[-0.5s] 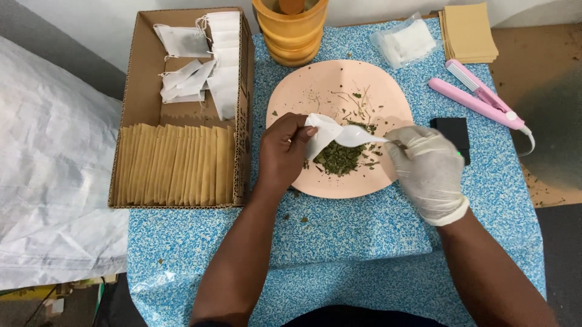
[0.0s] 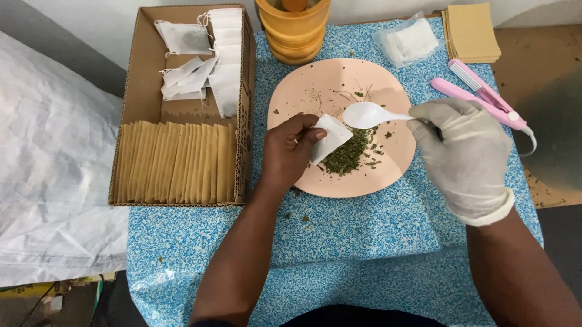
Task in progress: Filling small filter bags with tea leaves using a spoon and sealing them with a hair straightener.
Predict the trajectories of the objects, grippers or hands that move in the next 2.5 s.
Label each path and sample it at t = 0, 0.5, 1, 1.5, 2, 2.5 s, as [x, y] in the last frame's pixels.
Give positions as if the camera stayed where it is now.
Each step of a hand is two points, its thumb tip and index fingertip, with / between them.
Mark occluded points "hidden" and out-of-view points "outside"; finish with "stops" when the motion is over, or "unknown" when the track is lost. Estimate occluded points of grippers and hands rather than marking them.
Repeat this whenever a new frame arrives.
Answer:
white plastic spoon: [382, 115] [363, 141] hidden hidden hidden hidden
left hand: [320, 131]/[320, 131] [328, 133]/[318, 123] [332, 134]/[323, 121] [330, 135]/[324, 119] [339, 142]/[329, 123] [338, 142]/[328, 120]
right hand: [412, 118]/[414, 108] [377, 134]/[370, 122] [342, 135]/[343, 123] [337, 146]/[340, 135] [328, 152]/[332, 135] [327, 145]/[330, 131]

